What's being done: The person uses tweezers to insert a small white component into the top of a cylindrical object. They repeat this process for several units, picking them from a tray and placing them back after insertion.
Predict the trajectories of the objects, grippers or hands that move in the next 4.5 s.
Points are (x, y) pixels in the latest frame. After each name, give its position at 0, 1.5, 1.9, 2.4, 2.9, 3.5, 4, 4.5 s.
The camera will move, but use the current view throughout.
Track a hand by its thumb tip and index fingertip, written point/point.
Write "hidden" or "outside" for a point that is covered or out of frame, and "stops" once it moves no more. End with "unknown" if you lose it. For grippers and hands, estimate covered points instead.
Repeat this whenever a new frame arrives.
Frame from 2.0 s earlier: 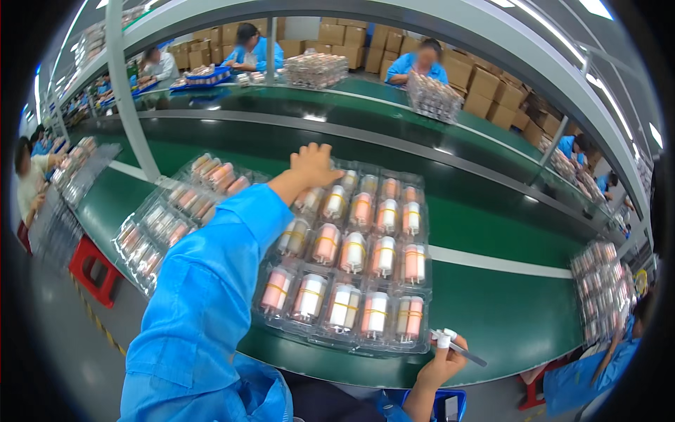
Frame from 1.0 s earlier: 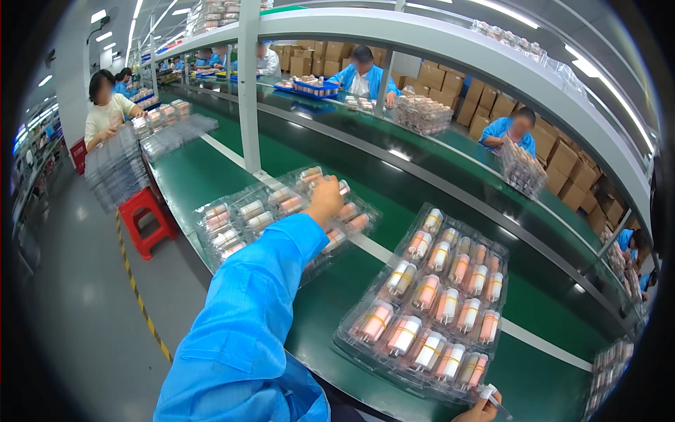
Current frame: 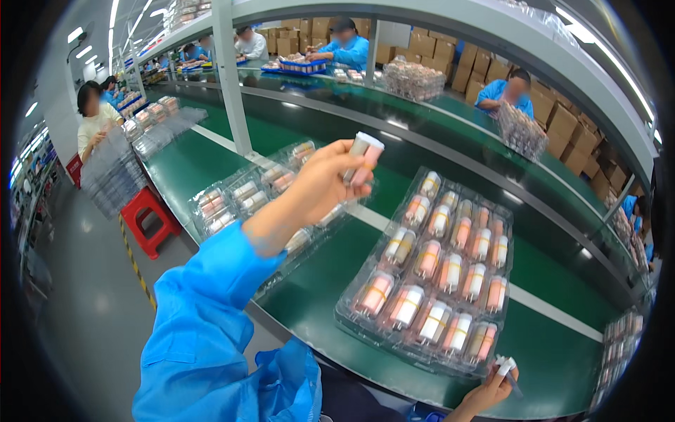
metal tweezers: (510, 380) (448, 385) (447, 382) (446, 380) (450, 380) (449, 377) stops
rubber-banded bundle of pink, white and grey cylinders: (362, 160) (385, 365) (385, 363) (379, 365) stops
left hand: (360, 156)/(369, 151) (385, 384)/(404, 352) (386, 382)/(404, 352) (382, 381)/(396, 354) (382, 386)/(401, 357) (382, 384)/(399, 355) (378, 383)/(394, 359) (379, 388)/(392, 356)
right hand: (507, 367)/(510, 360) (411, 380)/(421, 368) (411, 377)/(420, 368) (406, 377)/(413, 366) (414, 376)/(423, 363) (415, 370)/(418, 363) (407, 372)/(407, 364) (408, 378)/(419, 364)

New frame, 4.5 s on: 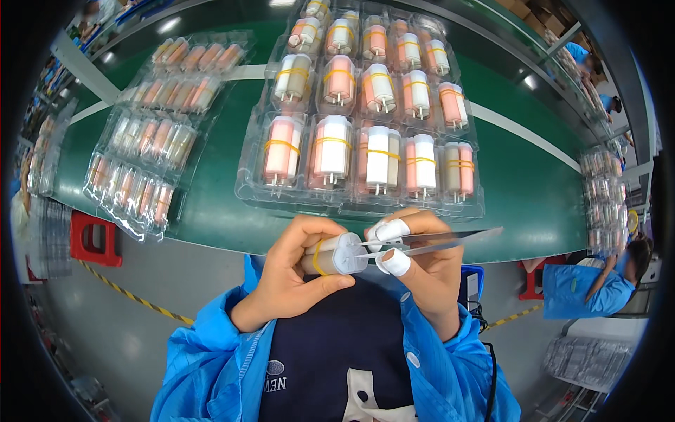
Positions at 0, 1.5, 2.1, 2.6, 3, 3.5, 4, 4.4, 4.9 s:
metal tweezers: (430, 243) (427, 255) (429, 235) (429, 250) (428, 253) (427, 246) (430, 243) (430, 257) (415, 269)
left hand: (350, 282)/(344, 232) (349, 274)/(339, 237) (351, 273)/(344, 238) (347, 274)/(335, 239) (349, 275)/(331, 240) (342, 271)/(337, 243) (340, 282)/(334, 227) (345, 274)/(333, 240) (342, 267)/(331, 242)
right hand: (379, 258)/(385, 231) (377, 260)/(380, 242) (380, 251)/(380, 235) (378, 257)/(382, 234) (375, 254)/(376, 236) (367, 248)/(364, 240) (380, 258)/(384, 232) (376, 271)/(385, 244) (355, 274)/(361, 249)

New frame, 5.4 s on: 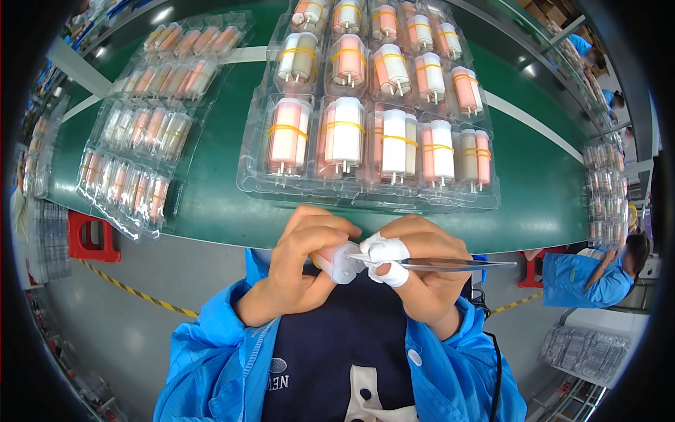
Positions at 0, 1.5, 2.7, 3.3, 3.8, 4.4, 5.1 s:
metal tweezers: (432, 264) (437, 261) (439, 230) (438, 235) (437, 232) (436, 228) (430, 249)
rubber-banded bundle of pink, white and grey cylinders: (337, 260) (345, 250) (342, 253) (341, 249) (342, 248) (342, 246) (337, 250)
left hand: (348, 259)/(342, 235) (361, 271)/(348, 227) (354, 265)/(353, 233) (348, 274)/(341, 224) (347, 275)/(342, 223) (349, 275)/(339, 222) (352, 271)/(341, 219)
right hand: (370, 269)/(376, 247) (383, 257)/(389, 236) (379, 245)/(377, 234) (388, 251)/(395, 222) (388, 250)/(393, 219) (387, 245)/(391, 216) (377, 253)/(384, 230)

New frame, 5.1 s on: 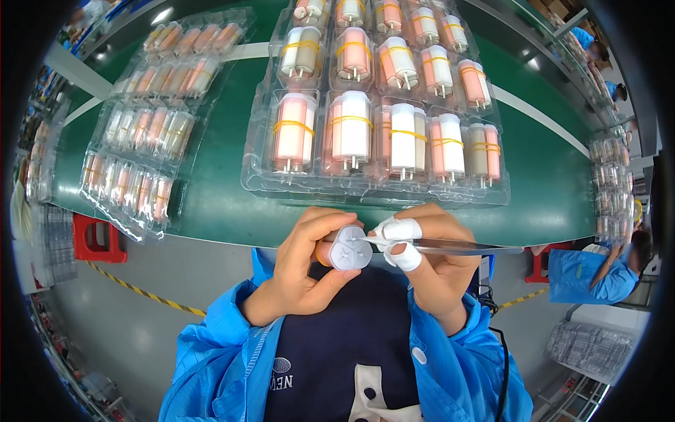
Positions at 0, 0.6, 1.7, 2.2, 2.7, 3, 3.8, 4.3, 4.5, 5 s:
metal tweezers: (441, 247) (438, 245) (434, 244) (435, 244) (435, 247) (438, 247) (469, 235) (468, 251) (467, 254) (544, 244)
rubber-banded bundle of pink, white and grey cylinders: (346, 249) (347, 249) (346, 247) (346, 248) (345, 245) (346, 249) (339, 247) (341, 253) (342, 258) (351, 274)
left hand: (361, 270)/(349, 217) (363, 265)/(355, 217) (361, 263)/(353, 216) (361, 261)/(354, 216) (361, 261)/(353, 213) (359, 261)/(356, 217) (355, 270)/(343, 216) (351, 276)/(354, 218) (350, 282)/(358, 221) (337, 298)/(375, 228)
right hand: (387, 252)/(394, 227) (382, 251)/(386, 225) (379, 245)/(384, 225) (379, 247)/(384, 225) (376, 246)/(381, 226) (376, 246)/(378, 230) (427, 247)/(430, 222) (417, 271)/(425, 242) (414, 275)/(422, 246) (529, 255)/(523, 225)

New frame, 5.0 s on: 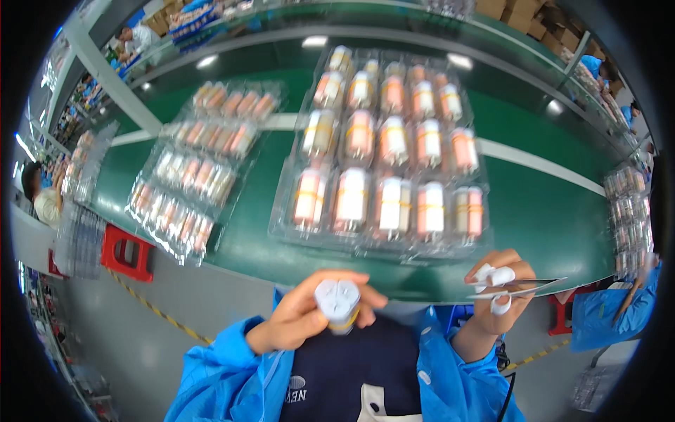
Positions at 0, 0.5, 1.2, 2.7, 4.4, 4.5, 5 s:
metal tweezers: (515, 288) (520, 257) (513, 253) (514, 249) (512, 288) (492, 299) (444, 307)
rubber-banded bundle of pink, white and grey cylinders: (339, 304) (398, 62) (386, 64) (392, 64) stops
rubber-banded bundle of pink, white and grey cylinders: (215, 98) (215, 98) (215, 98) (216, 94) (368, 294) (372, 290) (357, 294)
left hand: (322, 316)/(362, 272) (389, 91)/(389, 51) (403, 68)/(387, 55) (223, 96)/(210, 92) (363, 309)/(357, 271) (369, 309)/(366, 270) (367, 316)/(368, 276)
right hand: (497, 298)/(496, 273) (503, 245)/(504, 240) (497, 244)/(500, 241) (491, 239)/(494, 238) (481, 280)/(489, 263) (451, 297)/(461, 277) (390, 308)/(396, 287)

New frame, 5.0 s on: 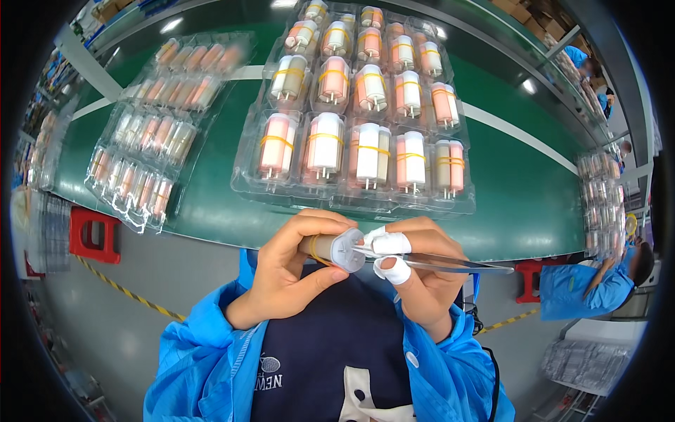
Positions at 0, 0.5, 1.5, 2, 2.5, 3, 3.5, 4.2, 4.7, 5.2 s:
metal tweezers: (435, 262) (421, 256) (423, 244) (430, 244) (421, 253) (420, 249) (421, 243) (419, 245) (425, 242) (405, 251)
rubber-banded bundle of pink, white and grey cylinders: (335, 249) (329, 248) (333, 251) (327, 250) (325, 249) (323, 248) (325, 251) (319, 247) (325, 246) (320, 243)
left hand: (347, 275)/(346, 229) (347, 274)/(340, 230) (347, 270)/(347, 235) (339, 277)/(333, 227) (337, 277)/(334, 228) (335, 275)/(333, 227) (339, 272)/(335, 236) (340, 274)/(324, 220) (332, 269)/(330, 220) (335, 266)/(324, 225)
right hand: (374, 264)/(380, 240) (369, 259)/(371, 238) (366, 251)/(364, 238) (380, 252)/(381, 231) (365, 255)/(368, 232) (365, 249)/(365, 230) (361, 244)/(358, 232) (365, 259)/(373, 230) (384, 247)/(391, 223) (358, 254)/(361, 229)

